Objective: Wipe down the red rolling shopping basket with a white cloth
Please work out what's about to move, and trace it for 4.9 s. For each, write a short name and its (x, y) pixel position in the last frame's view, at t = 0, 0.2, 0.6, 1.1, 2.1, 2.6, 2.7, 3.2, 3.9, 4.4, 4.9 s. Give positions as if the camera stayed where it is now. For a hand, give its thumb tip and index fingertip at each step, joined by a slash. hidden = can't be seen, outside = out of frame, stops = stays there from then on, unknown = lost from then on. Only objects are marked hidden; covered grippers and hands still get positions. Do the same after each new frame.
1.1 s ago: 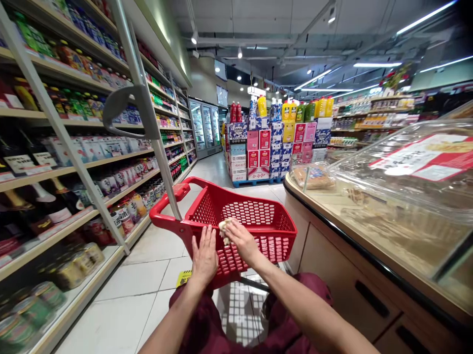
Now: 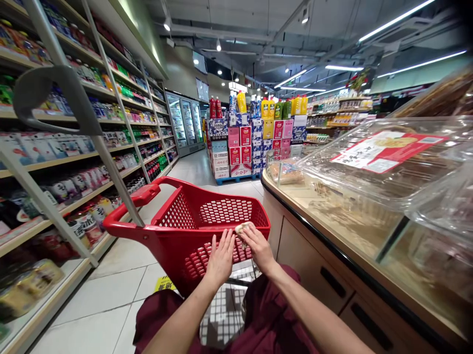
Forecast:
white cloth: (243, 229) (247, 251) (261, 240) (259, 228) (238, 226) (232, 225) (258, 225) (259, 223) (247, 226) (261, 226) (257, 224)
left hand: (229, 258)/(236, 238) (233, 257)/(239, 238) (238, 257)/(245, 238) (209, 250)/(213, 229) (212, 254)/(214, 232) (213, 255)/(214, 233) (213, 255)/(214, 232) (204, 252)/(204, 230) (203, 254)/(205, 232) (196, 255)/(196, 231) (199, 255)/(201, 231)
right hand: (249, 249)/(240, 243) (253, 252)/(243, 246) (268, 249)/(258, 240) (258, 231)/(248, 224) (244, 230)/(236, 229) (239, 236)/(232, 229) (255, 234)/(246, 227) (259, 232)/(249, 225) (258, 236)/(247, 224) (260, 235)/(251, 223) (265, 233)/(256, 221)

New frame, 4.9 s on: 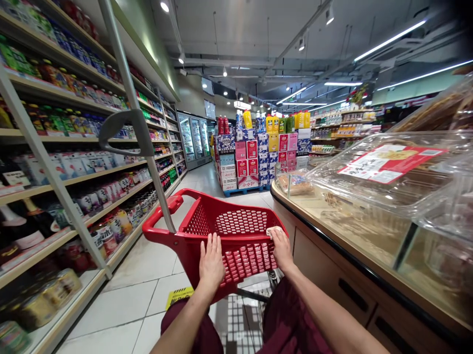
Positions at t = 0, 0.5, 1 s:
white cloth: (271, 232) (260, 230) (235, 233)
left hand: (220, 260)/(220, 238) (221, 258)/(219, 237) (212, 259)/(210, 237)
right hand: (280, 241)/(271, 229) (258, 237)/(248, 229) (243, 240)/(231, 231)

